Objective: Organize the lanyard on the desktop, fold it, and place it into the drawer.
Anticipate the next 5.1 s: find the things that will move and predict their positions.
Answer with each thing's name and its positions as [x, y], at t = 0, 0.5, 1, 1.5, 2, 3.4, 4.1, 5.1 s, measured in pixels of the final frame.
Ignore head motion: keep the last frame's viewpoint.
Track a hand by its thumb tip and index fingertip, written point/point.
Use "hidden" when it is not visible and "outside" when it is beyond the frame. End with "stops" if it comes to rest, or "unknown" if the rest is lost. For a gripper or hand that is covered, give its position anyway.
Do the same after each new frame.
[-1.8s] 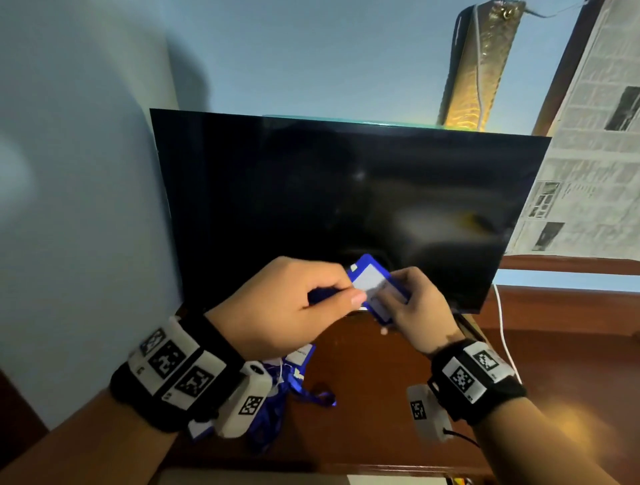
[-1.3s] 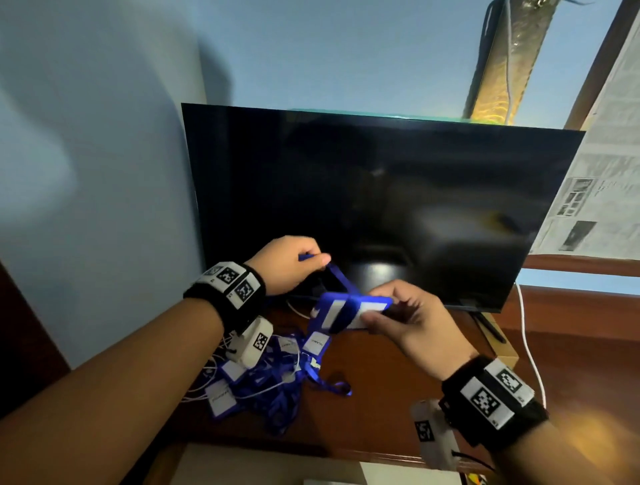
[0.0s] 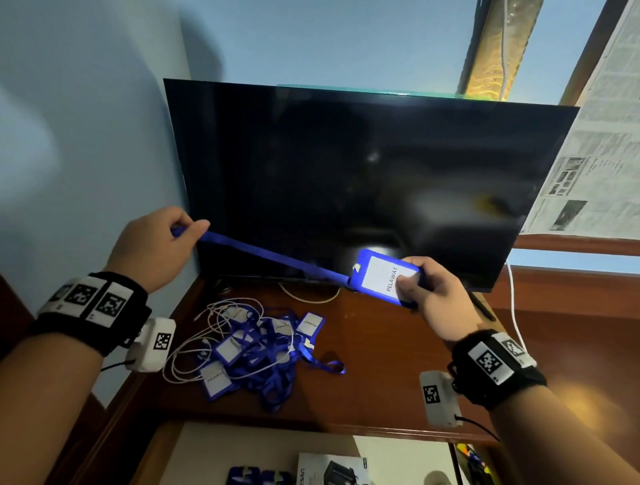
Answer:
blue lanyard with badge holder: [385, 278] [397, 291] [313, 343] [370, 274] [345, 312] [240, 405] [173, 462] [201, 455]
left hand: [206, 222]/[191, 238] [234, 256]/[211, 272] [347, 161]/[330, 192] [295, 306]/[281, 317] [346, 288]/[332, 303] [218, 378]/[263, 395] [214, 408]/[206, 412] [203, 453]/[205, 452]
right hand: [401, 278]/[401, 270] [409, 286]/[409, 275] [335, 339]/[330, 334] [385, 293]/[392, 288] [364, 307]/[359, 292] [269, 396]/[265, 386] [215, 447]/[214, 443] [228, 483]/[239, 469]

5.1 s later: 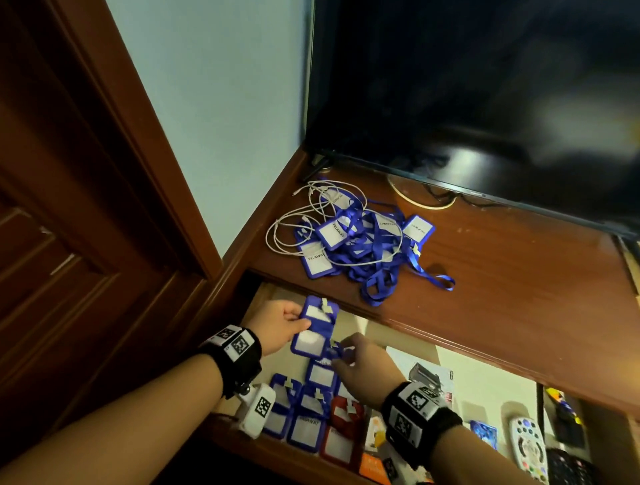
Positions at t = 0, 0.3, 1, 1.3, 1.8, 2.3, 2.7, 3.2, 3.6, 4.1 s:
blue lanyard with badge holder: [315, 328] [301, 341] [300, 350] [298, 353] [304, 352] stops
blue lanyard with badge holder: [417, 231] [417, 231] [432, 239] [458, 285] [476, 320] [568, 220] outside outside outside outside
left hand: [308, 323]/[309, 322] [298, 335]/[291, 339] [295, 340]/[289, 337] [291, 344]/[289, 335] [308, 329]/[299, 328] [472, 241]/[452, 184] [566, 165]/[553, 185] outside [602, 126]/[545, 144] outside
right hand: [335, 357]/[342, 347] [402, 294]/[403, 294] [435, 267]/[428, 244] [458, 306]/[457, 298] [459, 328]/[480, 326] [576, 230]/[584, 225] outside outside outside [595, 224]/[599, 223]

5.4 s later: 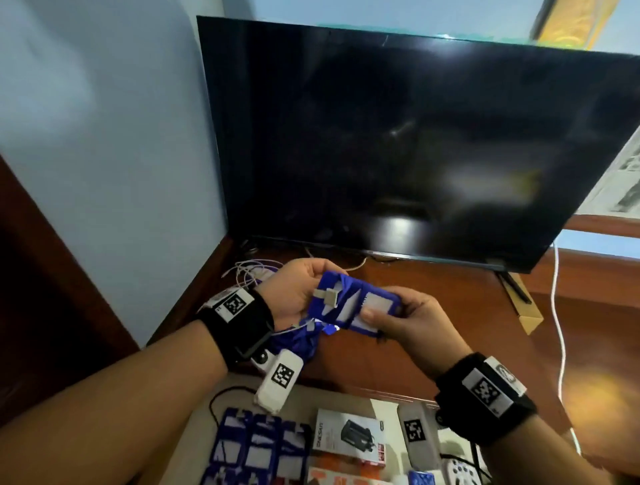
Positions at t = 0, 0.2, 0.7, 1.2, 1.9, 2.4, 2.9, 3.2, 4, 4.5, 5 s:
blue lanyard with badge holder: [353, 304] [341, 317] [263, 413] [239, 401] [246, 397] [247, 394] [246, 385] [246, 387] hidden hidden hidden
blue lanyard with badge holder: [313, 295] [313, 295] [313, 295] [313, 295] [313, 295] [343, 319] [359, 349] [388, 341] [469, 195] [393, 261] [424, 256]
left hand: [346, 289]/[347, 282] [327, 320]/[336, 306] [255, 404]/[262, 400] [233, 391]/[238, 386] [243, 388]/[237, 390] [242, 403]/[230, 390] [242, 374]/[230, 389] [269, 340]/[265, 348] [383, 213]/[381, 221] [398, 198]/[387, 203] [426, 262]/[410, 270]
right hand: [364, 314]/[362, 303] [346, 327]/[343, 320] [289, 429]/[314, 447] [319, 393]/[326, 400] [322, 315]/[319, 292] [333, 333]/[344, 340] [365, 365]/[352, 331] [381, 335]/[392, 346] [466, 207]/[485, 192] [406, 265]/[411, 255] [432, 261]/[436, 261]

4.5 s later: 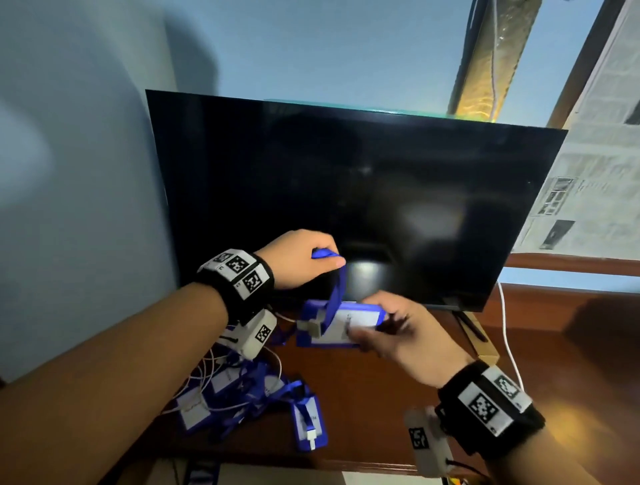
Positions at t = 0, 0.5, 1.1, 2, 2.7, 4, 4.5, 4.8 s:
blue lanyard with badge holder: [342, 324] [372, 317] [363, 303] [276, 386] outside [230, 484] stops
blue lanyard with badge holder: [308, 422] [308, 422] [308, 422] [308, 422] [308, 422] [325, 436] [344, 396] [342, 434]
left hand: [342, 261]/[333, 265] [367, 331]/[354, 339] [345, 356]/[338, 373] [251, 402]/[272, 374] outside outside/[242, 481] outside/[204, 484] outside
right hand: [351, 332]/[354, 323] [381, 320]/[385, 320] [367, 313]/[383, 317] [277, 400]/[278, 410] [309, 483]/[294, 431] [340, 446]/[331, 443] [340, 405]/[339, 395] [346, 399]/[338, 380]

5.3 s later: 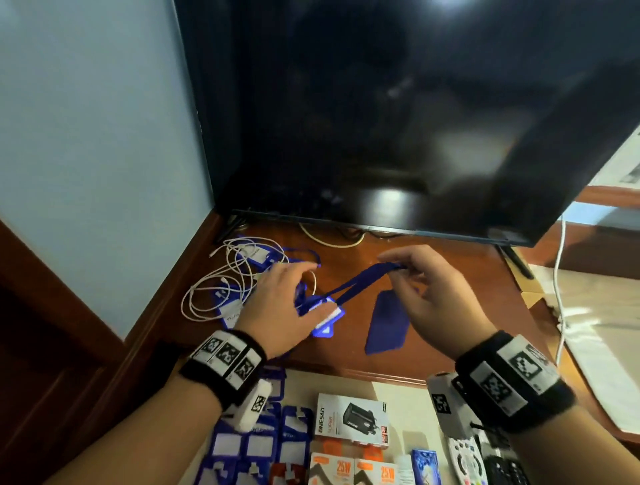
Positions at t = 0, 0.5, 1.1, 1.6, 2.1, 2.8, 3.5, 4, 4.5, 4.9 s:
blue lanyard with badge holder: [388, 322] [417, 299] [435, 274] [456, 253] [457, 268] [500, 176] outside [580, 131] [585, 37] [636, 32]
left hand: [335, 305]/[319, 272] [327, 219]/[331, 225] [312, 198]/[305, 211] [295, 169]/[301, 179] [345, 60]/[348, 49] [319, 301]/[336, 271] [305, 276]/[311, 278] [321, 207]/[330, 205] [421, 254]/[412, 242] [483, 252]/[458, 215]
right hand: [398, 278]/[380, 262] [406, 250]/[405, 231] [439, 221]/[438, 231] [473, 196]/[468, 196] [444, 246]/[458, 222] [509, 145]/[520, 151] outside [603, 96]/[611, 113] outside outside

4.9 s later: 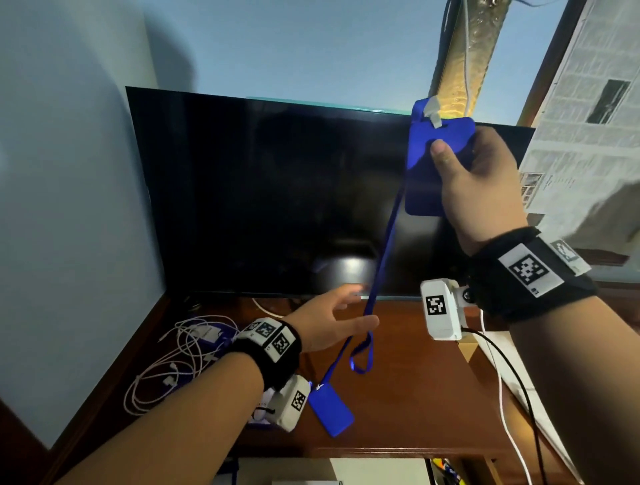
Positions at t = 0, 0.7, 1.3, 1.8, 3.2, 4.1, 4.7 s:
blue lanyard with badge holder: [435, 167] [447, 169] [420, 252] [346, 277] [272, 315] [316, 269] [275, 356]
left hand: [378, 317]/[367, 285] [330, 290]/[326, 299] [259, 155]/[261, 167] [318, 300]/[327, 291] [311, 257]/[293, 282] [267, 322]/[244, 339] [294, 263]/[273, 282]
right hand: [439, 141]/[444, 137] [455, 143]/[457, 139] [417, 239]/[424, 239] [344, 261]/[337, 254] [275, 309]/[265, 292] [331, 281]/[331, 270] [293, 351]/[282, 344]

